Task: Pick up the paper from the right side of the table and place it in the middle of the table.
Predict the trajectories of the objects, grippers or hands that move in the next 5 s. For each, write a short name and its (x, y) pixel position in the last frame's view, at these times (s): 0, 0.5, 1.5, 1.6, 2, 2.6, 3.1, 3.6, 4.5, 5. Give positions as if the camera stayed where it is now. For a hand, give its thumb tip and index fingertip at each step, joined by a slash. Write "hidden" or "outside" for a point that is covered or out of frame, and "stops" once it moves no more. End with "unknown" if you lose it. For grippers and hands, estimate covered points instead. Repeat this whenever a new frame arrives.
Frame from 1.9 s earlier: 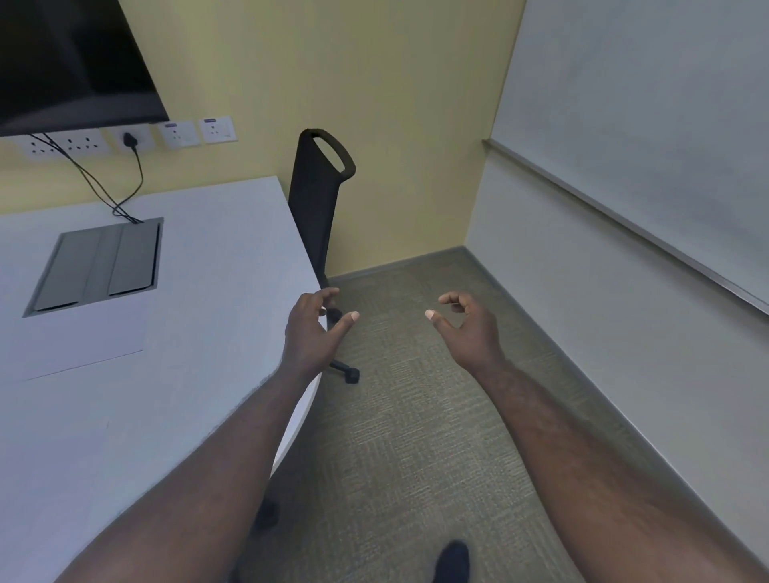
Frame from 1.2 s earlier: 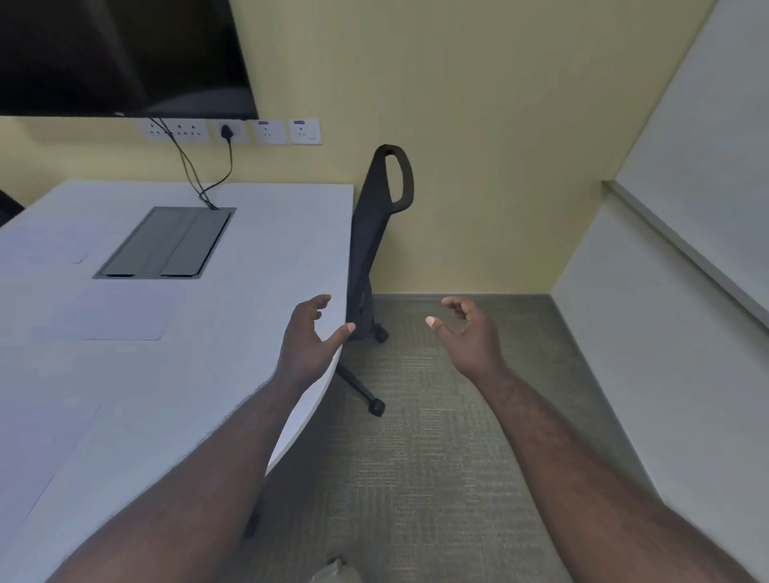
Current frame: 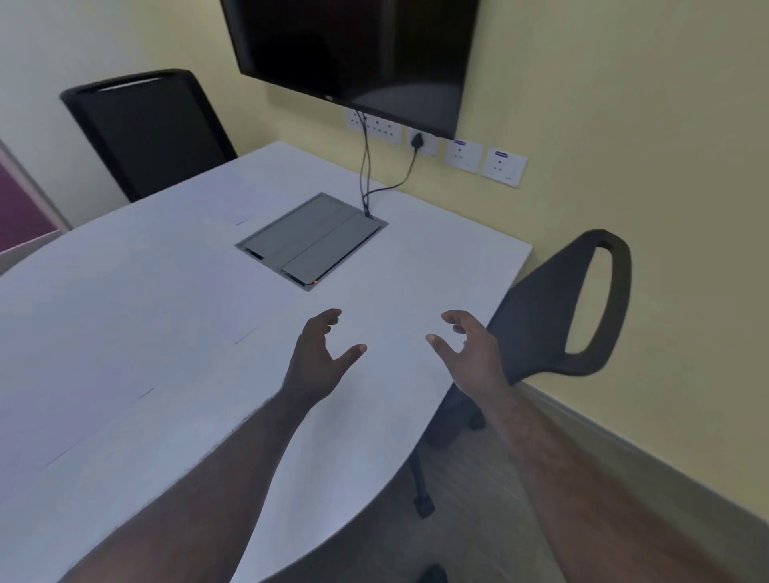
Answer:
white sheet of paper: (231, 292) (231, 292) (231, 292) (231, 292) (231, 292) (231, 292) (235, 292) (236, 291) (229, 282) (226, 261)
left hand: (363, 345)/(339, 311) (317, 330)/(282, 307) (227, 307)/(194, 296) (225, 305)/(192, 296) (219, 301)/(188, 301) (228, 307)/(198, 318) (229, 304)/(197, 318) (226, 305)/(199, 313) (193, 304)/(198, 298) (187, 286)/(191, 286)
right hand: (428, 332)/(439, 316) (373, 301)/(378, 282) (276, 275)/(283, 263) (274, 271)/(282, 262) (266, 269)/(276, 262) (255, 288)/(276, 273) (254, 292)/(280, 275) (253, 292)/(279, 275) (263, 268)/(267, 273) (264, 242)/(267, 248)

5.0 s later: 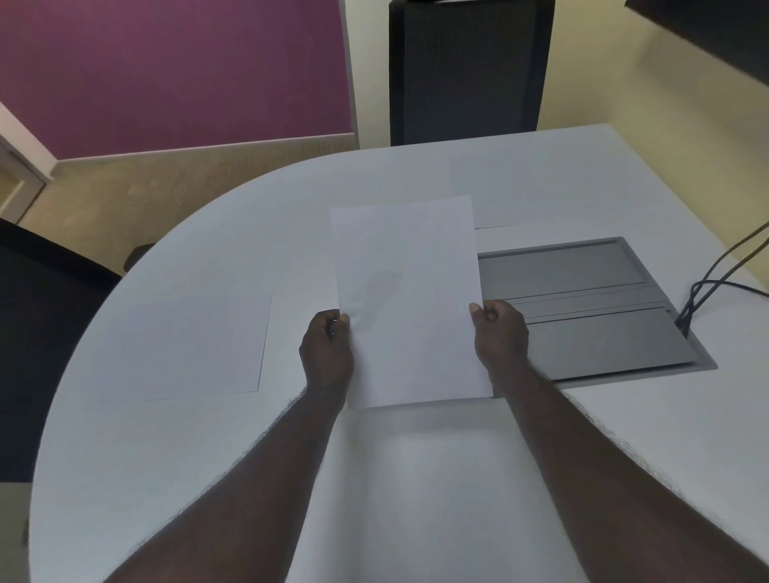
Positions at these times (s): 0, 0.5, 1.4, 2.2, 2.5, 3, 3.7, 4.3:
white sheet of paper: (411, 301) (382, 350) hidden hidden hidden outside outside (720, 554)
left hand: (339, 318)/(346, 319) (266, 373)/(277, 379) unknown
right hand: (477, 304)/(477, 310) (479, 357)/(477, 371) unknown

